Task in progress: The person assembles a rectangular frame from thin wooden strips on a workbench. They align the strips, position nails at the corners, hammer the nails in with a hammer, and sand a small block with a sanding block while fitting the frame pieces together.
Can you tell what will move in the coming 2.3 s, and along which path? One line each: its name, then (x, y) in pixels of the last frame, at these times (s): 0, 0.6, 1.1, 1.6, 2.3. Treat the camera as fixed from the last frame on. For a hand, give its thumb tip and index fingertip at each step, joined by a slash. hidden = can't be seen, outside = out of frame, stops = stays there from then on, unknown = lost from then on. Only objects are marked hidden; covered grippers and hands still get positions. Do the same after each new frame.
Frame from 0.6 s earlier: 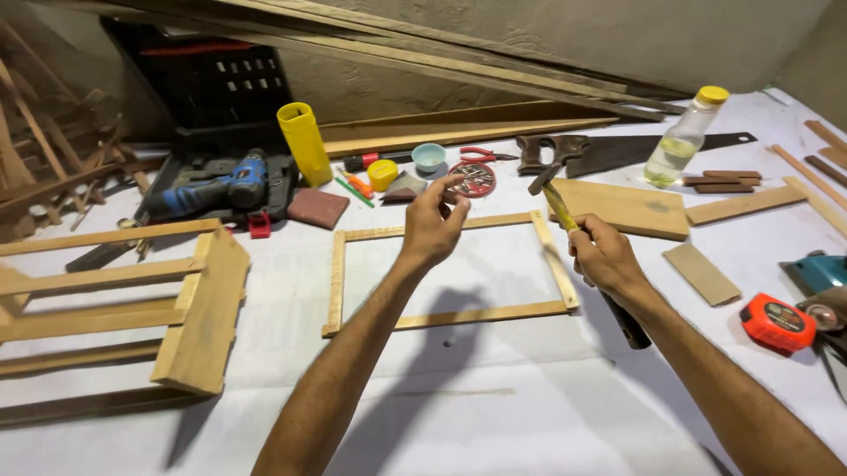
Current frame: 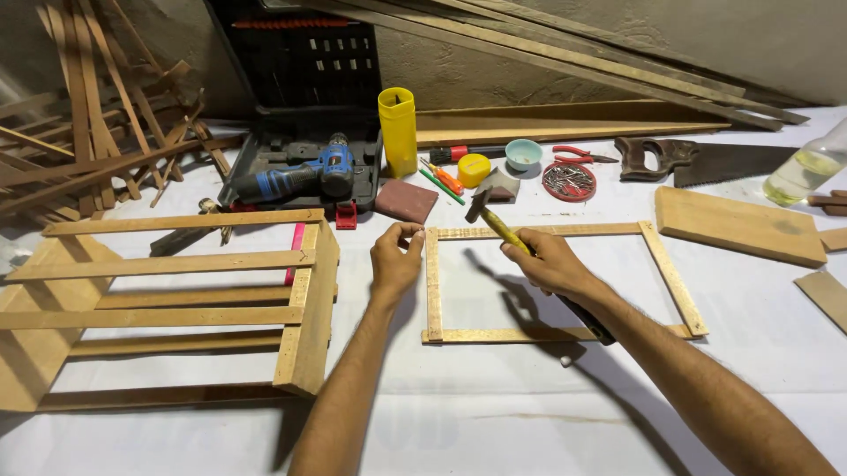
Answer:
hammer with yellow and black handle: (516, 242) (477, 274) (471, 271) (473, 268) (480, 261)
small metal nail: (410, 238) (409, 238) (435, 231) stops
right hand: (505, 246)/(508, 253) (475, 281)/(459, 257) (482, 290)/(454, 258) (483, 285)/(459, 256) (485, 271)/(469, 246)

